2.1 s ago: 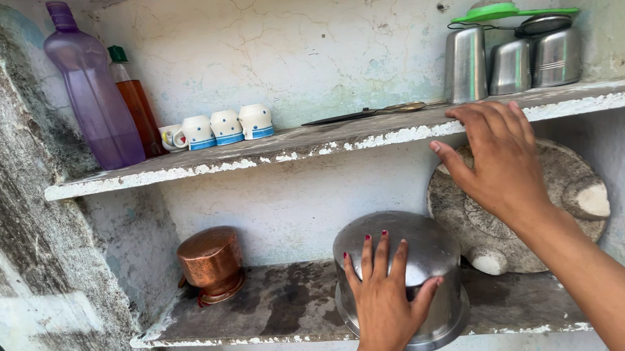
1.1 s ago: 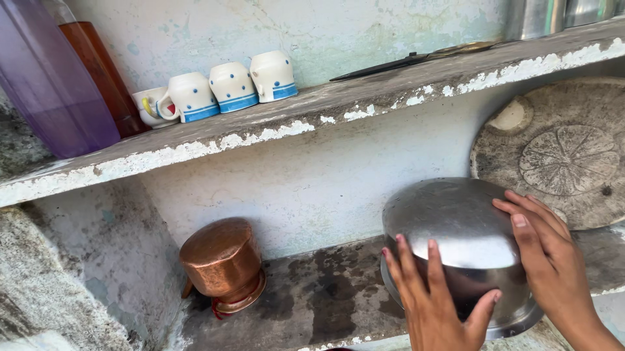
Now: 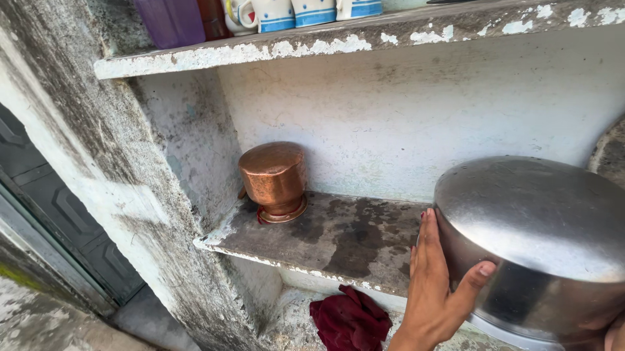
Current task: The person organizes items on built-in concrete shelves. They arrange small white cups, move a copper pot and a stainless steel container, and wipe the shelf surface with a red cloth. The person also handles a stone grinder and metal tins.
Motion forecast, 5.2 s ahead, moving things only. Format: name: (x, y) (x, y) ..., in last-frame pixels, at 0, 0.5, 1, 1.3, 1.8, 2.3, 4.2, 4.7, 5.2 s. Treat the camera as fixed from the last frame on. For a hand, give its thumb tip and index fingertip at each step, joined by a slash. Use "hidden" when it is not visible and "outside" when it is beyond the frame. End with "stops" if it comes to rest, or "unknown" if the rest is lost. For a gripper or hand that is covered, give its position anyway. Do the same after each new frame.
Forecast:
large stainless steel pot: (532, 249) (497, 246) (399, 219) (367, 218) (351, 221) (396, 236) hidden (328, 222) (327, 228)
copper pot with handle: (273, 179) (273, 179) (273, 179) (273, 179) (273, 179) (265, 185) (264, 191) (228, 195) (220, 218)
left hand: (490, 262)/(424, 213) (433, 230)/(406, 209) (318, 200)/(315, 184) (291, 210)/(291, 189) (294, 215)/(281, 197) (272, 203)/(225, 173) (237, 209)/(239, 195) (218, 225)/(207, 207) (212, 269)/(183, 243)
right hand: (624, 276)/(592, 245) (497, 247)/(488, 228) (472, 223)/(476, 211) (455, 222)/(462, 212) (419, 220)/(433, 214) (467, 238)/(467, 231) unknown

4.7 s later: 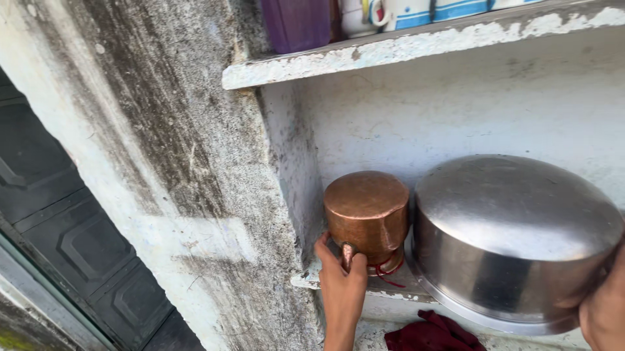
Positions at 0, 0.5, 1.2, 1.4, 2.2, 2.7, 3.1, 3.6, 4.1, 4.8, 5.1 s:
large stainless steel pot: (513, 242) (526, 251) (544, 252) (544, 252) (544, 252) (544, 252) (538, 242) (506, 240) (437, 226) (403, 229) (405, 235)
copper pot with handle: (367, 216) (355, 245) (577, 268) outside outside outside stops
left hand: (358, 256)/(328, 232) (373, 315)/(320, 282) outside/(576, 312) outside outside outside (590, 265)/(451, 226) (443, 228)/(396, 220) (370, 214)/(340, 206) (356, 243)/(332, 212) (362, 253)/(339, 222)
right hand: outside/(617, 222) outside outside outside outside outside outside (620, 232)/(569, 203) (485, 208)/(469, 191) (476, 214)/(475, 199) (484, 224)/(474, 208)

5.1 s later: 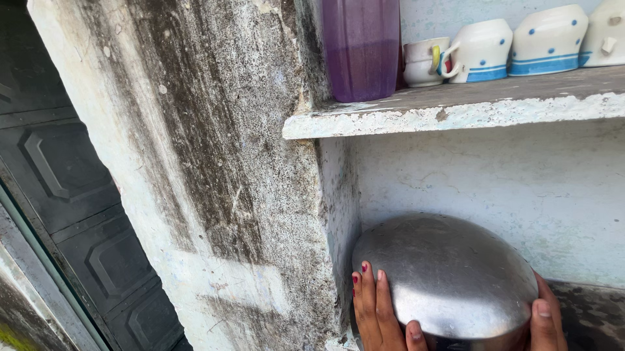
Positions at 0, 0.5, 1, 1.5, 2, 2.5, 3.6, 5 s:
large stainless steel pot: (444, 292) (440, 297) (443, 288) (439, 292) (424, 308) stops
copper pot with handle: outside outside outside outside outside outside outside (530, 272)
left hand: (405, 316)/(377, 276) (404, 315)/(383, 273) (403, 304)/(384, 264) (440, 306)/(413, 265) outside outside outside outside/(566, 327)
right hand: (542, 291)/(522, 267) (538, 292)/(523, 271) (510, 302)/(492, 264) (543, 293)/(531, 257) outside outside outside outside

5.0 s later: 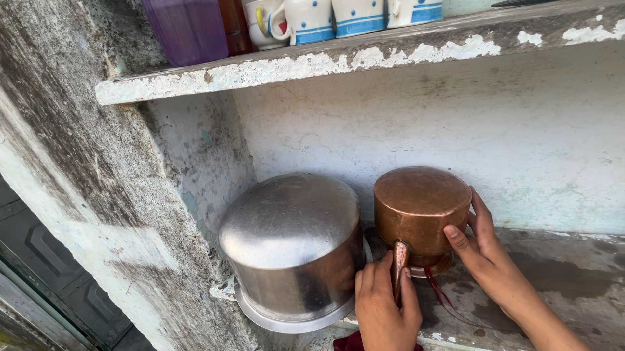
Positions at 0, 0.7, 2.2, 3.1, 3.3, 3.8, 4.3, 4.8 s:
copper pot with handle: (422, 216) (421, 219) (407, 215) (408, 217) (409, 214) stops
left hand: (404, 274)/(390, 252) (348, 288)/(320, 279) (352, 274)/(298, 256) (351, 277)/(297, 260) (360, 280)/(318, 258) (448, 284)/(400, 234) (432, 285)/(411, 235) (425, 287)/(410, 232)
right hand: (452, 228)/(473, 193) (457, 234)/(478, 190) (391, 253)/(428, 180) (435, 272)/(439, 184) (432, 267)/(446, 185) (450, 239)/(456, 192) (451, 234)/(459, 187) (449, 239)/(458, 191)

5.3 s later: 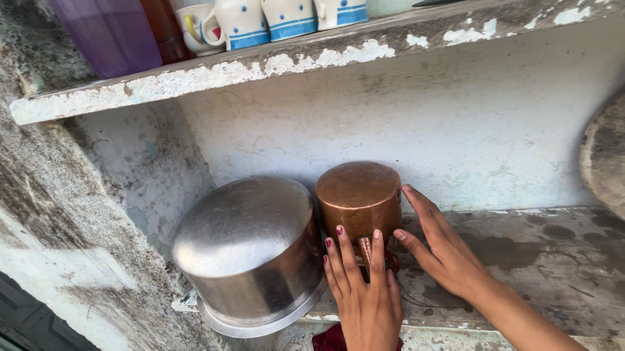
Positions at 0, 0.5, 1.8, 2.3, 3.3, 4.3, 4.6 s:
copper pot with handle: (358, 207) (385, 194) stops
round three-footed stone grinder: (605, 156) (605, 156) outside outside outside outside outside
left hand: (386, 272)/(375, 232) (555, 291)/(583, 239) outside/(605, 191) outside/(575, 175) outside/(575, 174) (608, 197)/(566, 180) (606, 202)/(583, 196)
right hand: (400, 234)/(407, 187) outside outside outside outside outside outside

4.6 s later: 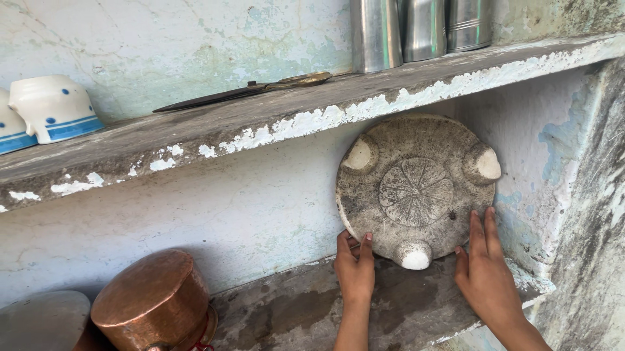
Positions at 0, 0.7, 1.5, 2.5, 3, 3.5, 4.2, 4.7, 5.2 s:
round three-footed stone grinder: (417, 190) (416, 185) (424, 177) (446, 173) (446, 173) (446, 173) (446, 173) (446, 173) hidden
left hand: (367, 236)/(357, 231) (372, 235)/(349, 225) (366, 222)/(357, 220) (362, 245)/(331, 240) outside (383, 65)/(325, 37) (359, 88)/(329, 67) (358, 66)/(326, 36) outside
right hand: (458, 249)/(479, 213) (418, 272)/(415, 227) (430, 268)/(438, 236) (448, 268)/(440, 254) (574, 17)/outside (417, 54)/(417, 49) (397, 42)/(419, 13) outside outside

